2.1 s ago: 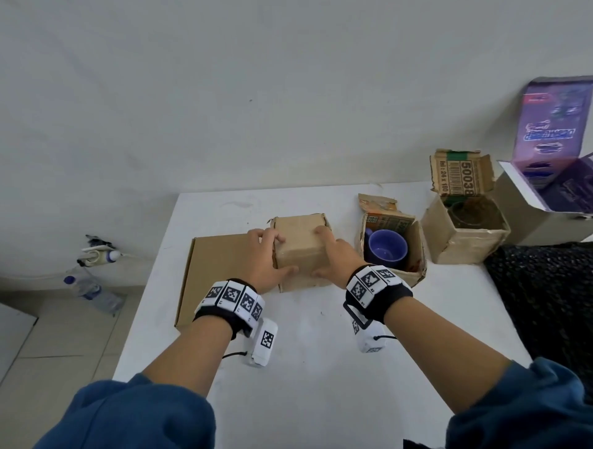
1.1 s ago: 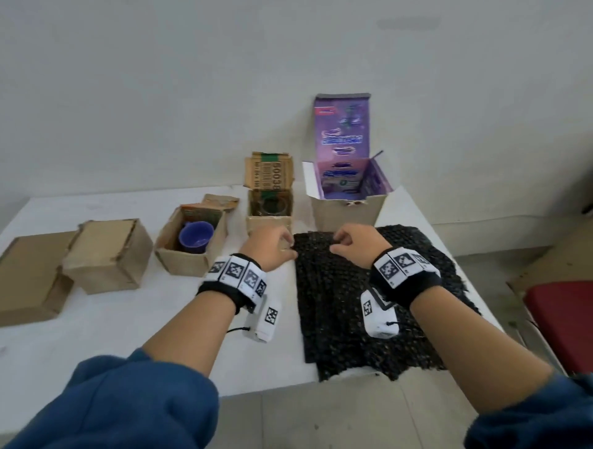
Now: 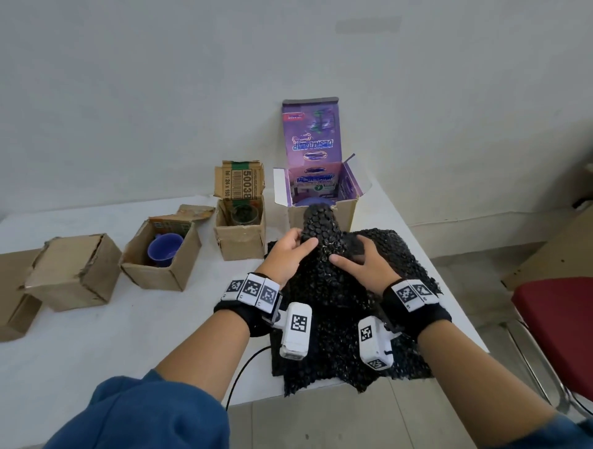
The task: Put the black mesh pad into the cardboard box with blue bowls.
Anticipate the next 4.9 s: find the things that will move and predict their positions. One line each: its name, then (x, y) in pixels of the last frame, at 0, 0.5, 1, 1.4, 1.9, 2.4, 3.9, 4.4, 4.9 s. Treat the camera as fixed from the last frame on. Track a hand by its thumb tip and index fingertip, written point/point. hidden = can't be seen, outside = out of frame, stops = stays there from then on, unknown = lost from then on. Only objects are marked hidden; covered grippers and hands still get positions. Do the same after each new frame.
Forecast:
black mesh pad: (324, 255) (243, 226) (158, 218) (147, 226) (140, 253) (140, 261) hidden hidden hidden
black mesh pad: hidden hidden hidden hidden hidden hidden (331, 295) (348, 261) (279, 249)
left hand: (316, 239)/(317, 236) (244, 225)/(215, 209) (150, 203)/(148, 181) (133, 213)/(138, 215) (136, 253)/(141, 244) (137, 268)/(145, 250) (325, 301)/(312, 293) (323, 262)/(322, 262) (264, 241)/(260, 246)
right hand: (329, 257)/(353, 238) (259, 229)/(262, 202) (159, 228)/(165, 178) (144, 216)/(156, 204) (139, 250)/(150, 240) (155, 263)/(158, 260) (334, 301)/(348, 298) (332, 285)/(364, 252) (276, 242)/(284, 231)

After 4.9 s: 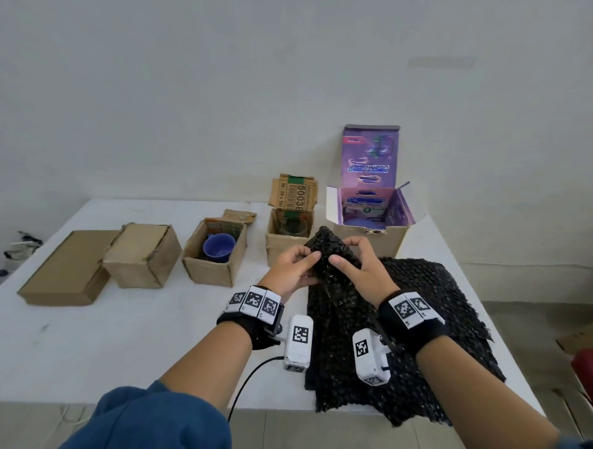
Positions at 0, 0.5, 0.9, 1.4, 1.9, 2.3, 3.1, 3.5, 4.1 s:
black mesh pad: (333, 264) (236, 240) (209, 231) (198, 253) stops
black mesh pad: hidden hidden hidden hidden hidden hidden (378, 311) (383, 281) (294, 235)
left hand: (317, 254)/(313, 258) (226, 230)/(222, 220) (188, 226)/(191, 218) (191, 236)/(198, 231) (191, 246)/(200, 237) (221, 237)/(221, 228) (374, 313)/(358, 304) (380, 278)/(366, 263) (270, 232)/(264, 225)
right hand: (330, 257)/(339, 248) (234, 227)/(247, 205) (213, 223)/(211, 216) (191, 261)/(196, 244) (190, 260)/(202, 270) (250, 237)/(249, 236) (383, 324)/(395, 307) (392, 291)/(391, 286) (314, 236)/(317, 219)

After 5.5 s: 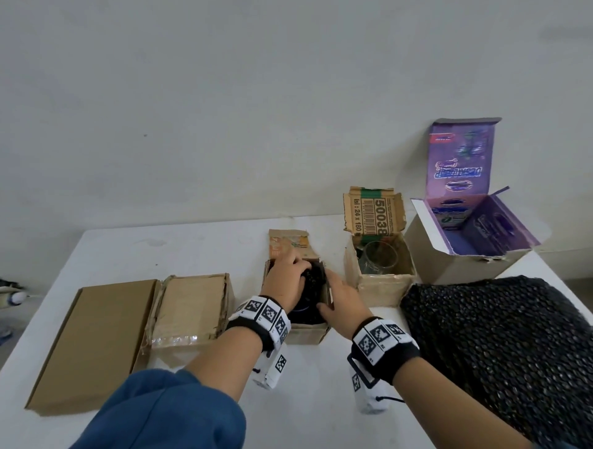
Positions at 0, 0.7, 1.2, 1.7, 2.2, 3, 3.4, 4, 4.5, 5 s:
black mesh pad: (309, 289) (310, 293) (312, 290) (307, 287) (310, 282) (311, 285) (310, 284) (300, 277) stops
left hand: (300, 274)/(309, 267) (312, 280)/(316, 268) (319, 286)/(312, 280) (310, 295)/(314, 273) (307, 270)/(311, 266) (312, 284)/(313, 272) (314, 277)/(308, 277) (385, 277)/(380, 272) (484, 366)/(473, 366) (485, 347)/(485, 353)
right hand: (320, 302)/(322, 266) (321, 300)/(324, 266) (323, 302)/(325, 268) (319, 299)/(320, 263) (321, 300)/(320, 262) (322, 300)/(322, 262) (320, 300)/(321, 263) (408, 295)/(399, 285) (498, 404)/(504, 364) (500, 401)/(498, 365)

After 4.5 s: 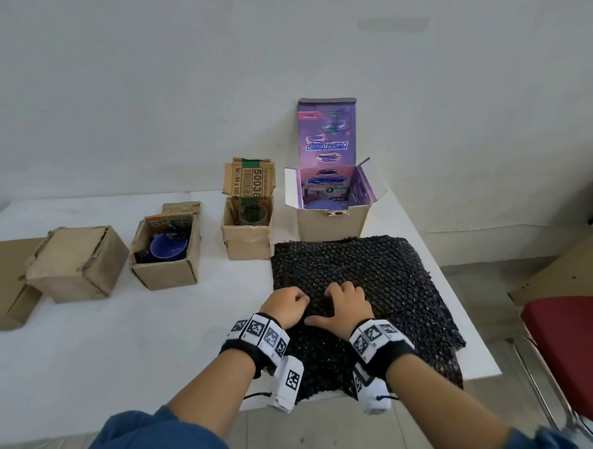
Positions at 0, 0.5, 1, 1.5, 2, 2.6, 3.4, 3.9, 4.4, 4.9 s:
black mesh pad: (320, 296) (320, 296) (366, 273) (330, 258) (191, 234) (166, 240) (162, 243) stops
black mesh pad: hidden hidden hidden hidden hidden hidden hidden hidden (332, 296) (391, 288)
left hand: (307, 294)/(306, 298) (309, 279)/(312, 285) (354, 275)/(331, 272) (314, 258)/(313, 248) (183, 247)/(174, 222) (159, 253)/(153, 234) (190, 236)/(194, 231) (300, 290)/(295, 290) (313, 282)/(305, 290) (369, 274)/(362, 272)
right hand: (306, 319)/(328, 294) (318, 322)/(327, 297) (384, 285)/(395, 270) (342, 259)/(361, 240) (203, 240)/(203, 224) (179, 258)/(172, 222) (209, 238)/(216, 231) (328, 290)/(337, 286) (322, 290)/(332, 288) (404, 289)/(406, 281)

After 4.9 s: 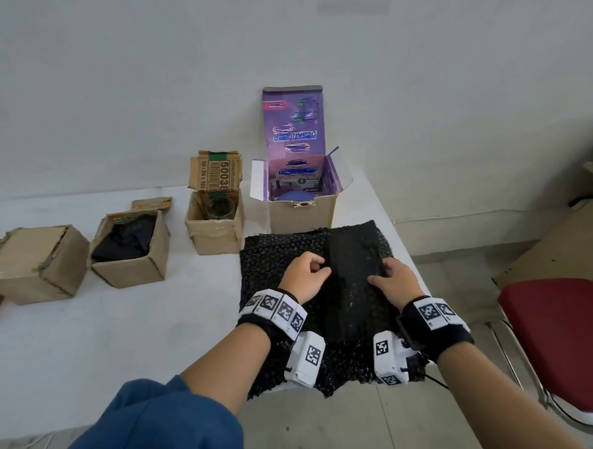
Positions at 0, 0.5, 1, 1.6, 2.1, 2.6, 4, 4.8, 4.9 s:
black mesh pad: (354, 278) (356, 289) (255, 246) (122, 224) (101, 216) (110, 212) (131, 243) (117, 238) (117, 238)
left hand: (330, 264)/(325, 263) (341, 275)/(331, 281) (230, 230)/(212, 221) (109, 240)/(109, 200) (89, 216)/(86, 207) (99, 198)/(88, 181) (124, 261)/(137, 222) (116, 206)/(116, 209) (116, 201)/(127, 212)
right hand: (367, 279)/(369, 270) (376, 284)/(381, 277) (271, 248)/(287, 211) (135, 235)/(149, 199) (130, 206)/(131, 203) (134, 218)/(147, 204) (142, 261)/(149, 223) (145, 240)/(150, 229) (145, 237)/(150, 229)

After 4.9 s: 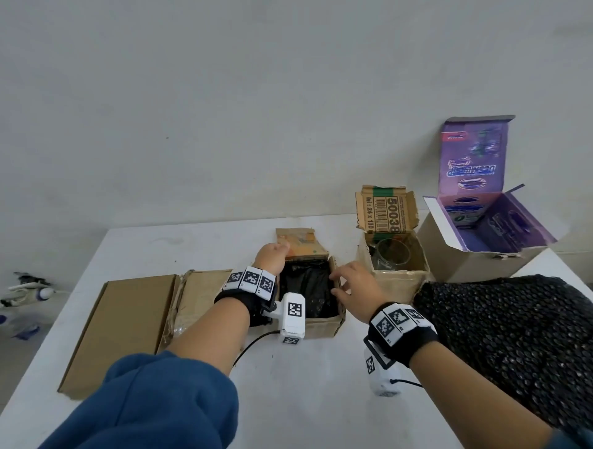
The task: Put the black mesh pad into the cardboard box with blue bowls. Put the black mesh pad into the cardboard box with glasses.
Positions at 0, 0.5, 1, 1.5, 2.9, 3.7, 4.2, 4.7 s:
cardboard box with orange-lined lid: (309, 297) (307, 298) (311, 306) (308, 299) (297, 250) (300, 274) (307, 303) (316, 306)
left hand: (289, 241)/(290, 252) (268, 241)/(273, 232) (295, 290)/(294, 284) (300, 303)/(292, 287) (291, 235)/(283, 230) (298, 273)/(284, 252) (312, 337)/(293, 307) (473, 355)/(459, 349)
right hand: (331, 287)/(329, 276) (345, 260)/(336, 263) (329, 307)/(340, 289) (326, 297)/(339, 288) (305, 275)/(321, 281) (307, 293)/(330, 253) (356, 328)/(355, 301) (547, 353)/(553, 352)

